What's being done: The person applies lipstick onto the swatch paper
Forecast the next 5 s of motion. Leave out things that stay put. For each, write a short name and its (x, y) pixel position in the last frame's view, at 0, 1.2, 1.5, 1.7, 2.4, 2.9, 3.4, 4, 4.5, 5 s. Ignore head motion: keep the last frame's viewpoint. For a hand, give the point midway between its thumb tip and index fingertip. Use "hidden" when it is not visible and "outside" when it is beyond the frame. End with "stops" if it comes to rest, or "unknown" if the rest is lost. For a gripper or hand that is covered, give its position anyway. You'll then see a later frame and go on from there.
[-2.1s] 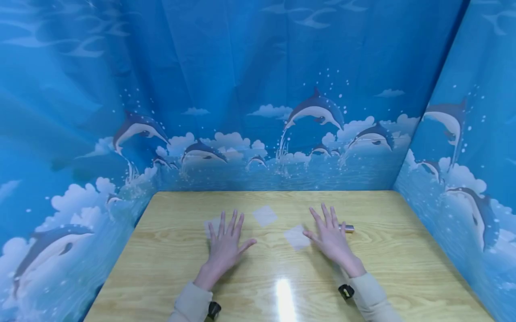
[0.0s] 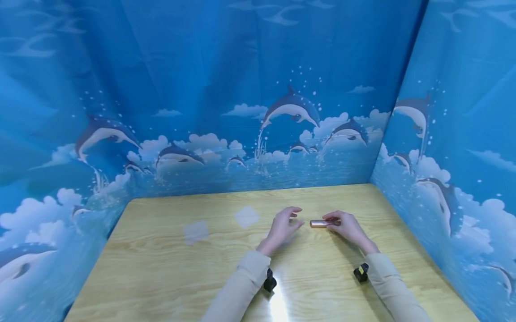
rose-gold lipstick tube: (316, 224) (313, 227) (312, 223) (310, 223) (296, 224) (285, 226) (272, 229) (260, 234) (257, 239) (254, 240)
rose-gold lipstick cap: (328, 224) (326, 227) (326, 223) (325, 222) (313, 224) (303, 226) (291, 229) (279, 233) (275, 237) (273, 237)
left hand: (302, 216) (314, 226) (313, 224) (311, 223) (299, 225) (288, 226) (276, 229) (263, 235) (262, 239) (260, 240)
right hand: (325, 223) (325, 226) (323, 224) (322, 223) (308, 225) (296, 226) (284, 229) (272, 235) (268, 238) (265, 239)

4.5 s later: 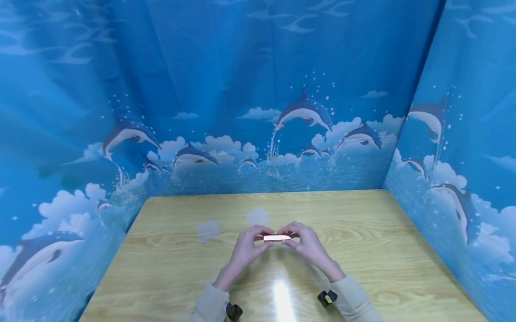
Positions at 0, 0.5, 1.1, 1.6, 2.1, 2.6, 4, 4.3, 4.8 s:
rose-gold lipstick cap: (286, 237) (284, 237) (283, 237) (282, 237) (286, 237) (301, 229) (328, 227) (331, 231) (332, 234)
right hand: (279, 238) (276, 239) (274, 239) (275, 240) (280, 238) (294, 230) (322, 227) (324, 232) (325, 237)

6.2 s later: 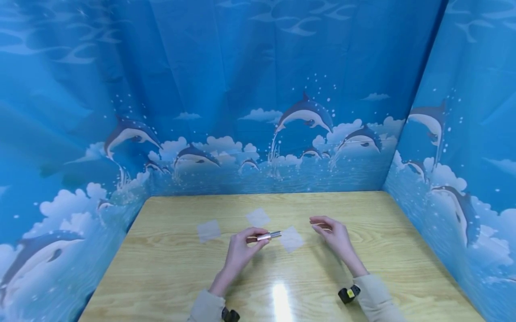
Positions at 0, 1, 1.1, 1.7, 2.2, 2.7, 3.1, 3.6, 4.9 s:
rose-gold lipstick tube: (264, 237) (267, 235) (268, 235) (275, 234) (276, 237) stops
left hand: (268, 238) (271, 235) (271, 235) (276, 237) (277, 241) stops
right hand: (312, 223) (280, 233) (280, 232) (277, 226) (273, 228) stops

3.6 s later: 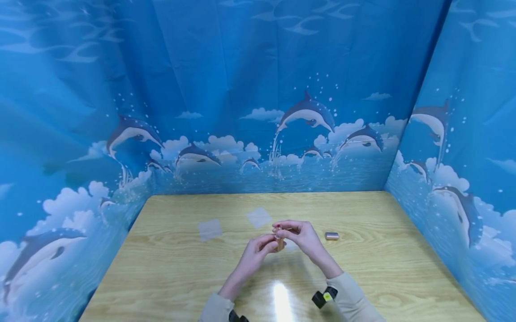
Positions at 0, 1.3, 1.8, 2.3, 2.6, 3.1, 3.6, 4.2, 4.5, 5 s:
rose-gold lipstick tube: (279, 238) (276, 238) (277, 238) (278, 238) (278, 239) (277, 236) (277, 235) (277, 236) (275, 235) (270, 231)

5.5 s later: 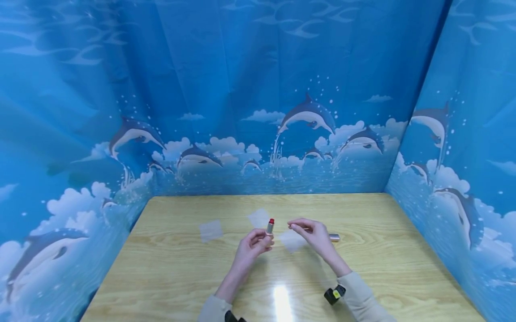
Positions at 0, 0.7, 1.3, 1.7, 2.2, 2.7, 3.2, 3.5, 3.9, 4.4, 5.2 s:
rose-gold lipstick tube: (269, 232) (266, 230) (264, 230) (264, 231) (263, 231) (261, 231) (257, 231) (257, 232) (262, 231) (269, 230) (276, 233)
white square swatch paper: (293, 240) (292, 239) (291, 240) (287, 241) (280, 247) (277, 247) stops
left hand: (270, 235) (266, 233) (263, 232) (263, 232) (262, 233) (259, 233) (256, 231) (257, 231) (260, 229) (268, 227) (277, 230)
right hand: (290, 225) (301, 245) (298, 253) (293, 257) (289, 259) (288, 266) (284, 264) (285, 266) stops

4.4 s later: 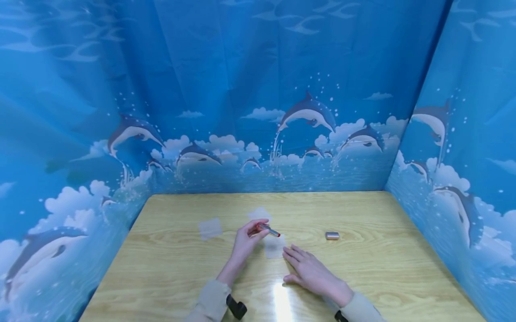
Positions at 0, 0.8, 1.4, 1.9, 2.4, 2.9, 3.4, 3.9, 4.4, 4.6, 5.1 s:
rose-gold lipstick tube: (268, 229) (275, 232) (277, 234) (277, 234) (278, 234) (278, 235) (275, 236) (272, 236) (270, 236) stops
left hand: (267, 226) (276, 228) (279, 231) (279, 232) (281, 232) (281, 232) (278, 233) (275, 234) (273, 234) stops

